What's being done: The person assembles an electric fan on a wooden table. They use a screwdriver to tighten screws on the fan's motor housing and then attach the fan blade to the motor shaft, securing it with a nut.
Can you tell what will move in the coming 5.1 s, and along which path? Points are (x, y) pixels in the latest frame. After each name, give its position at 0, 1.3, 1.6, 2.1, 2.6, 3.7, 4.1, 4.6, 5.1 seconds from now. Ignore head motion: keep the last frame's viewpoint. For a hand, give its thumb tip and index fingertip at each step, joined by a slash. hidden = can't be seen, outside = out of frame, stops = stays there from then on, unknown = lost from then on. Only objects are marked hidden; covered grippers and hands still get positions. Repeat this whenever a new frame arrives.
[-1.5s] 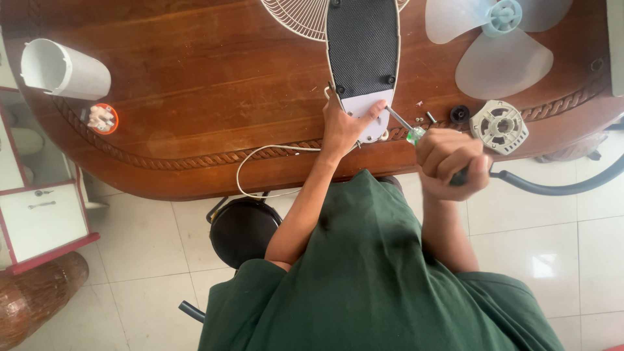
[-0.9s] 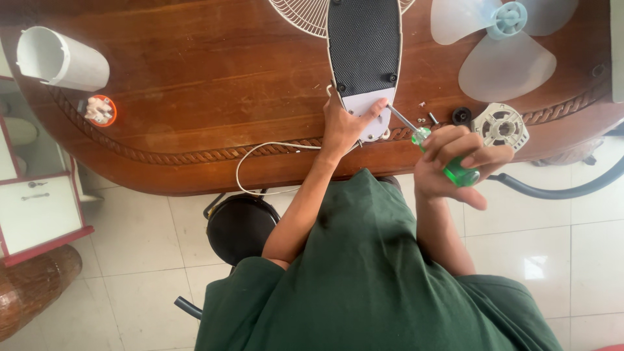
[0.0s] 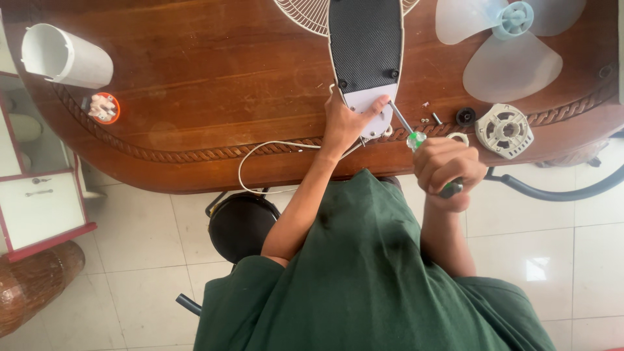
green-handled screwdriver: (418, 142) (432, 137) (433, 133) (430, 139) stops
right hand: (468, 205)/(435, 185) (478, 202)/(471, 157) (494, 195)/(470, 159) (494, 203)/(447, 178) (483, 211)/(461, 182) (473, 178)/(450, 183) (491, 183)/(454, 178) (485, 208)/(447, 175) (488, 175)/(452, 183)

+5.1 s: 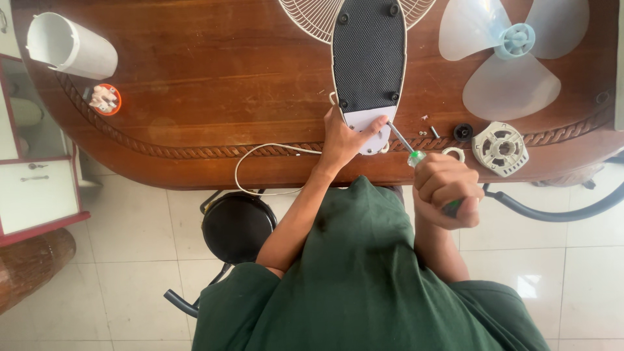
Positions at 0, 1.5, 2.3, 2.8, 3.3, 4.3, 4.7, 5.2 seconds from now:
right hand: (470, 197)/(437, 202) (460, 199)/(442, 198) (466, 193)/(445, 200) (463, 206)/(441, 193) (469, 212)/(463, 177) (489, 206)/(447, 194) (481, 231)/(442, 193) (480, 206)/(448, 196)

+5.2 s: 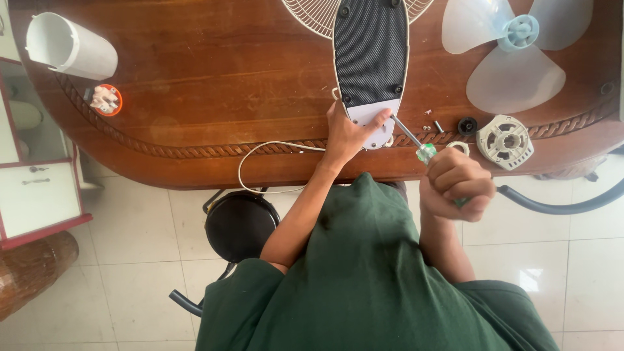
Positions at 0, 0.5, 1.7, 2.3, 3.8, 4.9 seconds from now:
green-handled screwdriver: (427, 154) (431, 149) (426, 152) (426, 154) (426, 158) (418, 165)
right hand: (484, 201)/(451, 192) (499, 209)/(473, 179) (470, 199)/(465, 179) (463, 200)/(444, 196) (477, 225)/(447, 196) (449, 217)/(438, 199)

